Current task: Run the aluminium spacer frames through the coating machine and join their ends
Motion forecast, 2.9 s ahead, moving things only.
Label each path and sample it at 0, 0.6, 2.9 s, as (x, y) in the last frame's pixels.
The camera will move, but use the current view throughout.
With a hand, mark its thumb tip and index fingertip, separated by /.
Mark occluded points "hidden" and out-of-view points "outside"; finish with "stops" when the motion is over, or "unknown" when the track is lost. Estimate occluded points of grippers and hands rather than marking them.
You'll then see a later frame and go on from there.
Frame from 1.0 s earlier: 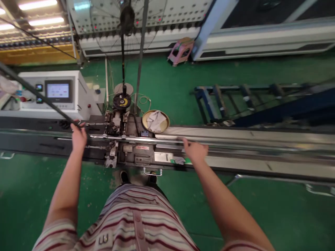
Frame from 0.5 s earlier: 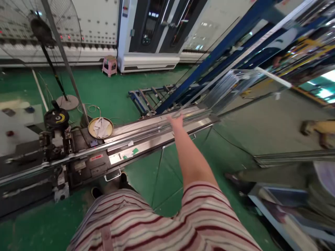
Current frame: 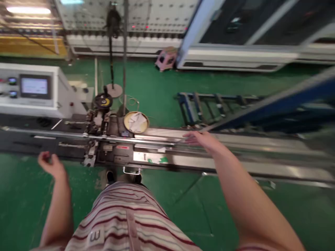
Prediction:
rectangular aluminium spacer frame: (113, 138) (85, 142) (196, 147)
left hand: (62, 152)/(56, 149) (51, 175)/(49, 173) (137, 131)/(132, 118)
right hand: (189, 134)/(185, 136) (129, 135)/(127, 138) (214, 145)/(222, 147)

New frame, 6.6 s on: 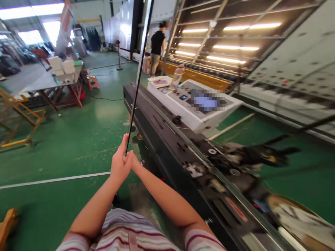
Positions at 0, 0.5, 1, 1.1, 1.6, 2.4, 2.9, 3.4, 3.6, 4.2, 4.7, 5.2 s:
rectangular aluminium spacer frame: (131, 125) (41, 111) (65, 134) (70, 130) (79, 112) (75, 110) (74, 110) (77, 110) (76, 111) (73, 110) (74, 109) (77, 108)
left hand: (130, 151)/(126, 134) (54, 131)/(53, 129) (23, 129)/(28, 134) (26, 127)/(30, 133) (37, 112)/(42, 119) (34, 111)/(42, 115) (32, 111)/(39, 115) (34, 111)/(41, 114) (32, 112)/(40, 114) stops
right hand: (121, 158)/(122, 161) (67, 157)/(71, 151) (71, 147)/(69, 149) (69, 141)/(68, 143) (53, 122)/(53, 125) (50, 119)/(54, 123) (51, 121)/(52, 124) (52, 121)/(54, 123) (52, 121)/(53, 123) (58, 125)/(49, 124) (51, 120)/(52, 125) (49, 120)/(53, 125)

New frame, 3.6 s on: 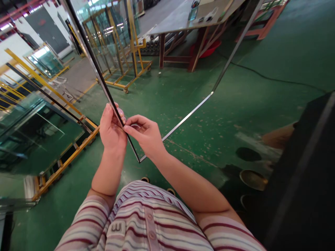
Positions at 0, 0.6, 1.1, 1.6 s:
rectangular aluminium spacer frame: (176, 127) (171, 122) (174, 120) (182, 124)
left hand: (107, 102)/(116, 107) (106, 105)/(113, 110) (106, 105)/(112, 112) (106, 102)/(115, 111)
right hand: (123, 127)/(125, 126) (127, 138)/(118, 128) (122, 127)/(123, 127) (119, 126)/(124, 128)

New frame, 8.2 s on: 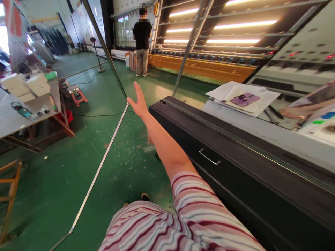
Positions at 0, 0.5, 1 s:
rectangular aluminium spacer frame: (102, 164) (96, 176) (86, 151)
right hand: (132, 94)/(133, 84) (115, 94)/(113, 94) (88, 160)/(84, 156)

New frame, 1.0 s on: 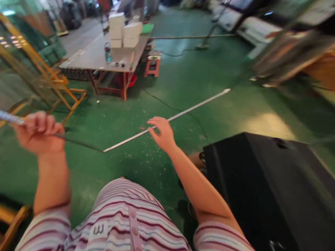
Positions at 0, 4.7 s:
left hand: (4, 117)/(32, 129) outside

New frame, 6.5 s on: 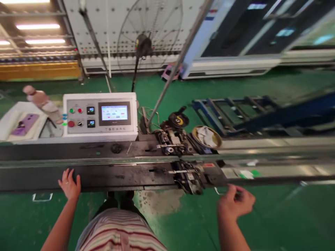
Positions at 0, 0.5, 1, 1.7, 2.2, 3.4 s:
right hand: (230, 186)/(227, 187) (122, 137)/(121, 131) (109, 123)/(112, 115) (105, 120)/(107, 116) (110, 120)/(111, 115) (108, 114)/(110, 110)

